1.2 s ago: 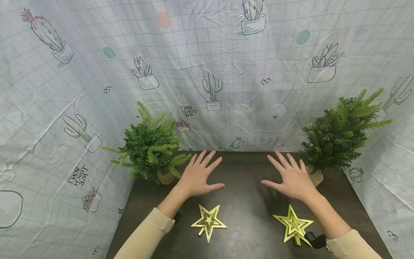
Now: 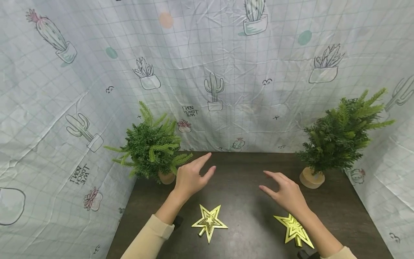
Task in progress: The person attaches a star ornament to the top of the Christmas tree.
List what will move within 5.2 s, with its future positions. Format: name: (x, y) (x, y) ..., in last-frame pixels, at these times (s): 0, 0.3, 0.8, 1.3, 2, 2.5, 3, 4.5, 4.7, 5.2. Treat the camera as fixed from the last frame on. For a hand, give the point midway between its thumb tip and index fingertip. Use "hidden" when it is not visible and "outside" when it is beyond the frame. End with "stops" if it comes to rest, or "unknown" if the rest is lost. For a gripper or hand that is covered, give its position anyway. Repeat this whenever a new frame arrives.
left hand: (221, 160) (216, 158) (204, 151) (189, 144) (165, 135) (156, 130) stops
right hand: (269, 179) (262, 186) (250, 195) (241, 203) (233, 210) (227, 214) (225, 221) (225, 224) stops

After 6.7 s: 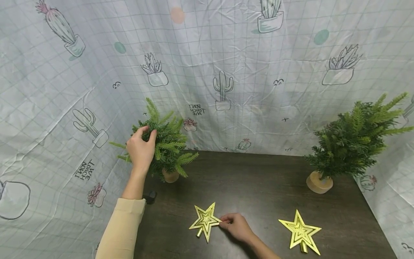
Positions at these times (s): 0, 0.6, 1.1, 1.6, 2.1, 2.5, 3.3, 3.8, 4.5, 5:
gold star tree topper: (206, 219) (210, 211) (218, 200) (224, 195) (232, 188) (241, 182) (256, 174) (264, 169) (271, 164) (274, 161)
small artificial Christmas tree: (160, 145) (159, 145) (159, 145) (162, 146) (167, 146) (171, 146) (182, 146) (189, 145) (201, 146) (210, 147)
left hand: (161, 128) (160, 128) (160, 129) (162, 130) (166, 129) (170, 129) (181, 129) (188, 127) (202, 128) (211, 129)
right hand: (226, 222) (231, 213) (239, 202) (245, 198) (254, 192) (262, 186) (279, 179) (287, 174) (295, 170) (299, 168)

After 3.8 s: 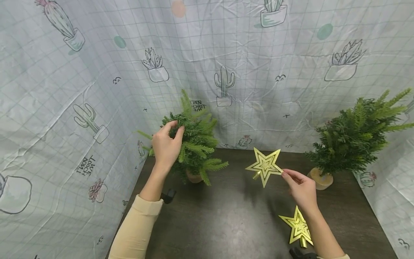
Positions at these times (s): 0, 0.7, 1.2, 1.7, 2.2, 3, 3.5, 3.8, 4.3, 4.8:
gold star tree topper: (265, 165) (272, 160) (275, 158) (278, 156) (280, 155) (282, 153) (282, 152) (283, 151) stops
small artificial Christmas tree: (190, 142) (203, 142) (211, 143) (218, 145) (223, 149) stops
left hand: (189, 124) (203, 124) (212, 125) (220, 127) (226, 129) (230, 131) (231, 133) (231, 134) (227, 136) (217, 139)
right hand: (288, 171) (296, 167) (300, 165) (303, 163) (304, 162) (307, 160) (307, 159) (308, 159) stops

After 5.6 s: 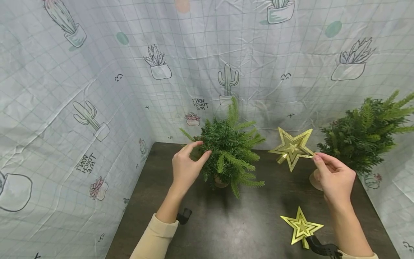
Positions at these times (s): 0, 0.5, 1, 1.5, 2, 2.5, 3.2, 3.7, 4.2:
gold star tree topper: (293, 146) (295, 144) (295, 142) (294, 139) (292, 134) (292, 127) (287, 117) (279, 114) (268, 111)
right hand: (321, 155) (324, 151) (324, 148) (325, 145) (324, 139) (325, 131) (320, 120) (313, 117) (302, 113)

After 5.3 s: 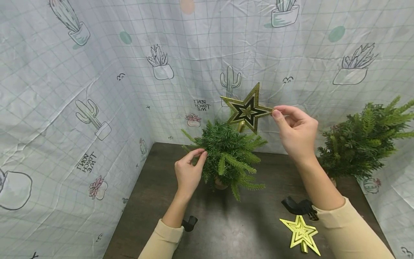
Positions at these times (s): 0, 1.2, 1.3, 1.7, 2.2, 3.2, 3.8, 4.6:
gold star tree topper: (246, 112) (233, 111) (233, 111) (232, 112) (230, 112) (229, 116) stops
right hand: (280, 111) (265, 109) (265, 109) (262, 108) (260, 108) (258, 111) (258, 114) (261, 116)

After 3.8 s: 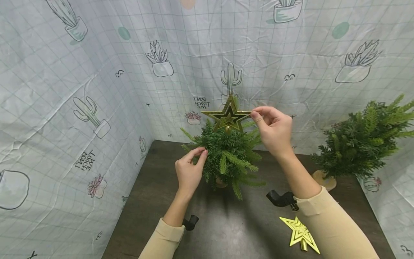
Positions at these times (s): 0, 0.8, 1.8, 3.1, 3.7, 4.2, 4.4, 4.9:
left hand: (214, 149) (213, 149) (210, 150) (250, 177) (264, 186) (275, 195) (278, 197) (282, 199)
right hand: (259, 113) (262, 114) (278, 111) (314, 111) (335, 110) (356, 105) (365, 102) (390, 94)

